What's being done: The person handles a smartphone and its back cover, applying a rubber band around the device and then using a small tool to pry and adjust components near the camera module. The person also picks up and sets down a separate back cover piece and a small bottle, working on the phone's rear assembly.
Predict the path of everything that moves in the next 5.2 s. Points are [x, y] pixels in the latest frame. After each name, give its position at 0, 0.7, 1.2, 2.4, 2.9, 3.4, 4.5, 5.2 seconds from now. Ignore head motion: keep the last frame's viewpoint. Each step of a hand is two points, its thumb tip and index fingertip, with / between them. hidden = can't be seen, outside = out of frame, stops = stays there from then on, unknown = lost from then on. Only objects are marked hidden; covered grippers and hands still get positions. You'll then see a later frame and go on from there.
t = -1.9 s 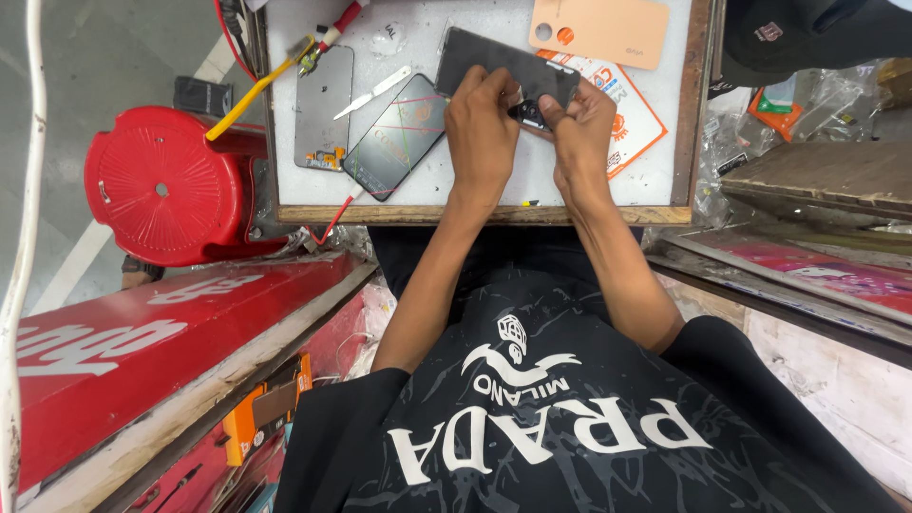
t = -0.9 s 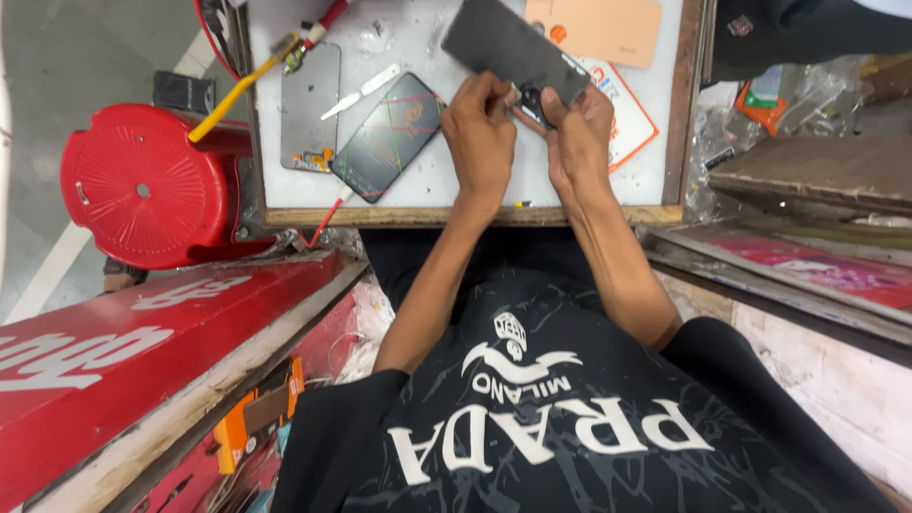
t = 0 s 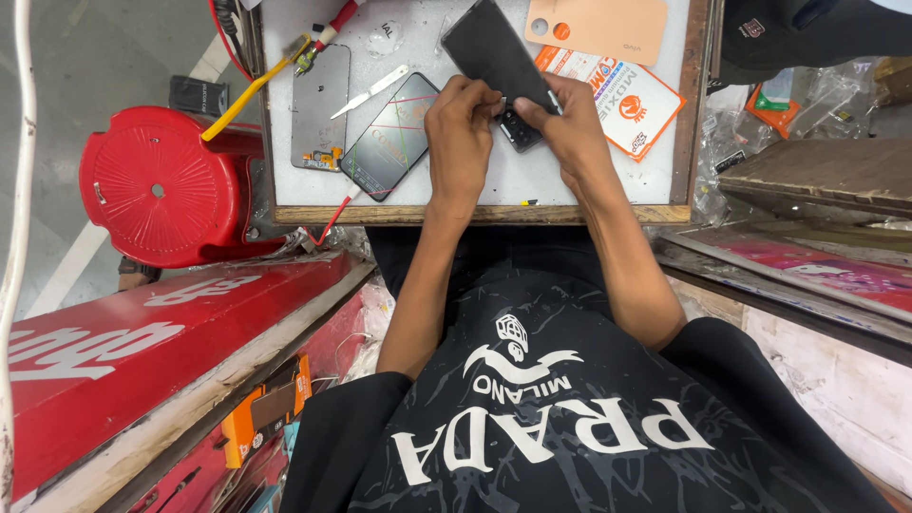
gold phone back cover with black inner side: [502, 68] [514, 70] [525, 72] [518, 68] [510, 74] [519, 70] [523, 63] [526, 68]
left hand: [488, 103]/[494, 95] [495, 106]/[494, 103] [496, 108]/[499, 102] [481, 110]/[481, 104] [471, 117]/[484, 105] [475, 121]/[488, 104] [477, 115]/[491, 101] [483, 110]/[494, 97]
right hand: [516, 103]/[510, 89] [529, 92]/[521, 90] [539, 92]/[530, 89] [513, 99]/[513, 86] [513, 103]/[510, 95] [518, 101]/[518, 94] [520, 95]/[523, 92] [529, 86]/[529, 80]

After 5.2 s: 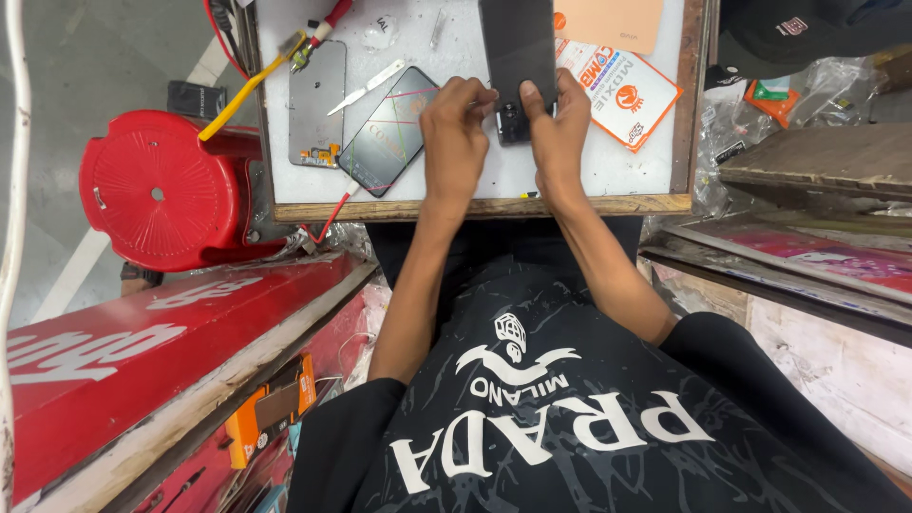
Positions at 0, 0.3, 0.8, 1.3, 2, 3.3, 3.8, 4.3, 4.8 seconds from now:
gold phone back cover with black inner side: [519, 63] [535, 54] [539, 59] [543, 60] [527, 55] [545, 74] [543, 80] [559, 76] [576, 68]
left hand: [477, 106]/[487, 92] [484, 101]/[486, 93] [485, 106]/[486, 95] [491, 106]/[488, 99] [490, 96]/[483, 96] [491, 101]/[491, 90] [489, 101]/[489, 95] [498, 102]/[493, 99] [489, 92]/[487, 83]
right hand: [522, 80]/[523, 75] [532, 75]/[534, 78] [535, 83]/[539, 82] [539, 81]/[541, 85] [523, 82]/[526, 73] [517, 101]/[521, 80] [512, 108]/[516, 93] [529, 94]/[534, 78] [551, 86]/[554, 70]

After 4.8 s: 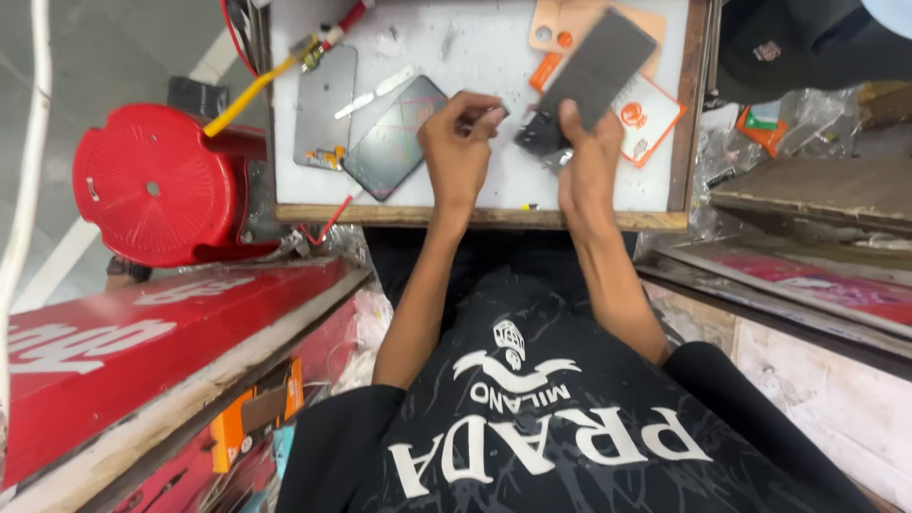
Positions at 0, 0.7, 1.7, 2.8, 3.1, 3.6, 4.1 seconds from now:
gold phone back cover with black inner side: [589, 83] [526, 111] [569, 91] [561, 132] [561, 136] [540, 97] [588, 121]
left hand: [503, 102]/[501, 93] [503, 95]/[513, 89] [528, 113]/[522, 109] [536, 121]/[527, 100] [533, 130]/[521, 108] [537, 99]/[533, 78] [518, 124]/[516, 110]
right hand: [564, 99]/[567, 84] [578, 92]/[576, 50] [545, 108]/[552, 94] [552, 119]/[567, 103] [551, 128]/[565, 114] [544, 102]/[574, 58] [597, 93]/[597, 56]

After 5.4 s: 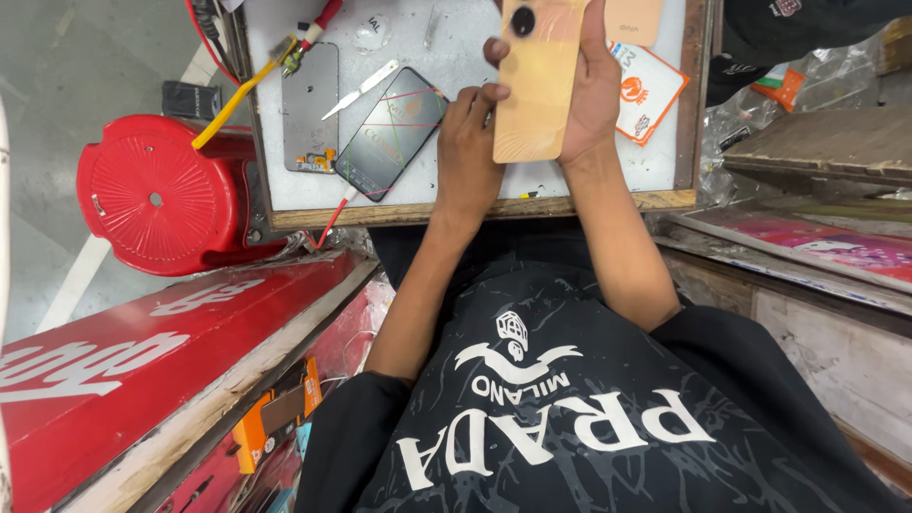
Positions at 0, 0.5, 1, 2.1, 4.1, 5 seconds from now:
gold phone back cover with black inner side: [537, 74] [568, 51] [563, 46] [517, 69] [566, 71] [560, 87]
left hand: [501, 128]/[509, 108] [509, 117]/[517, 88] [502, 116]/[514, 83] [468, 84]/[469, 59] outside [575, 87]/[560, 10]
right hand: outside/[535, 1] outside [568, 19]/outside [532, 48]/[515, 3] [600, 36]/[593, 24] [590, 48]/[570, 36]

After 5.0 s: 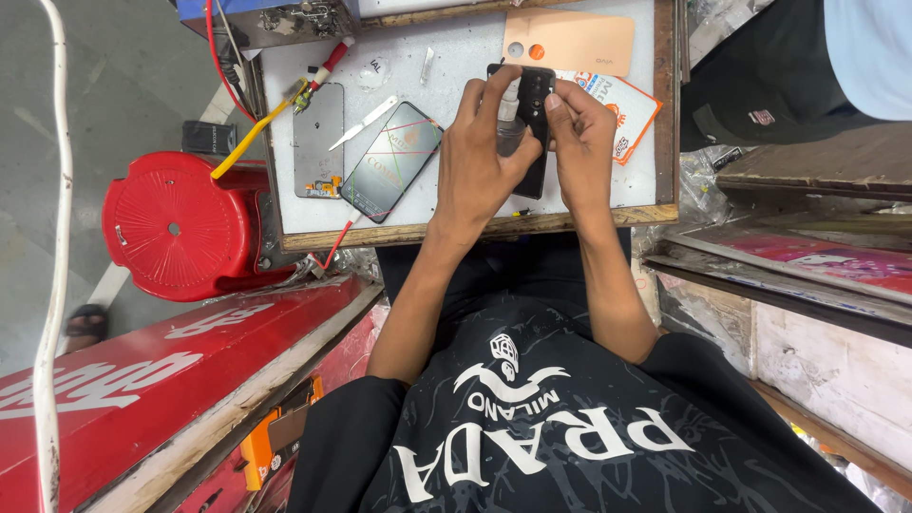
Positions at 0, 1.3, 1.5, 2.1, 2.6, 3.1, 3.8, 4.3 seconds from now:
gold phone back cover with black inner side: [523, 131] [526, 130] [545, 122] [541, 128] [522, 141] [519, 142] [522, 154] [519, 156]
small silver razor blade: [477, 137] [477, 137] [477, 137] [498, 109] [518, 82] [515, 91] [522, 100] [512, 102]
right hand: [549, 95]/[532, 84] [557, 96]/[544, 84] [574, 89]/[562, 79] [570, 89]/[559, 83] [551, 93]/[537, 89] [546, 95]/[536, 102] [544, 104]/[542, 112] [534, 102]/[532, 108]

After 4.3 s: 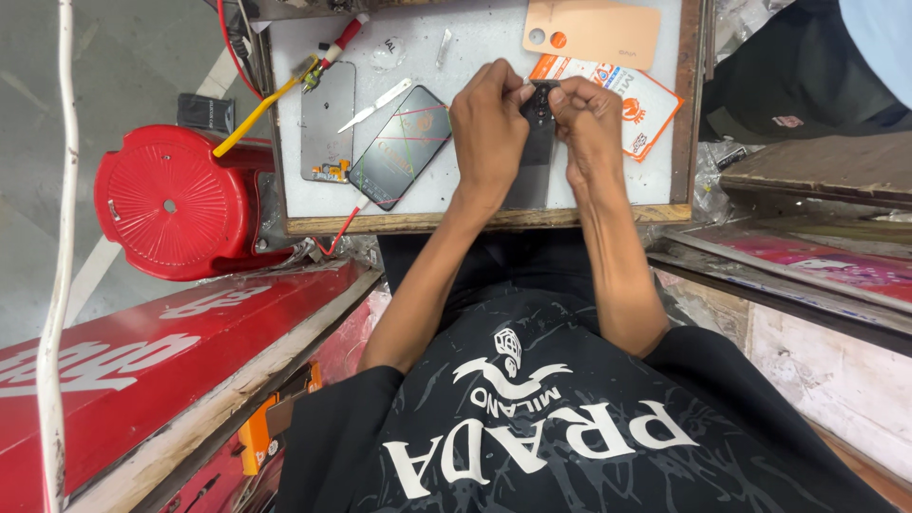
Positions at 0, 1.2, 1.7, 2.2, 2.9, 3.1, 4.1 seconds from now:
small silver razor blade: [527, 88] [514, 97] [520, 106] [513, 111] [508, 111] [512, 115] [512, 122]
left hand: [523, 84]/[512, 91] [509, 89]/[503, 91] [511, 100]/[507, 99] [505, 106]/[503, 101] [504, 109]/[499, 104] [500, 115]/[502, 107] [509, 113]/[505, 109]
right hand: [547, 90]/[546, 96] [541, 87]/[535, 91] [542, 88]/[537, 95] [544, 93]/[538, 98] [534, 119]/[534, 85] [537, 121]/[535, 92] [540, 126]/[537, 93]

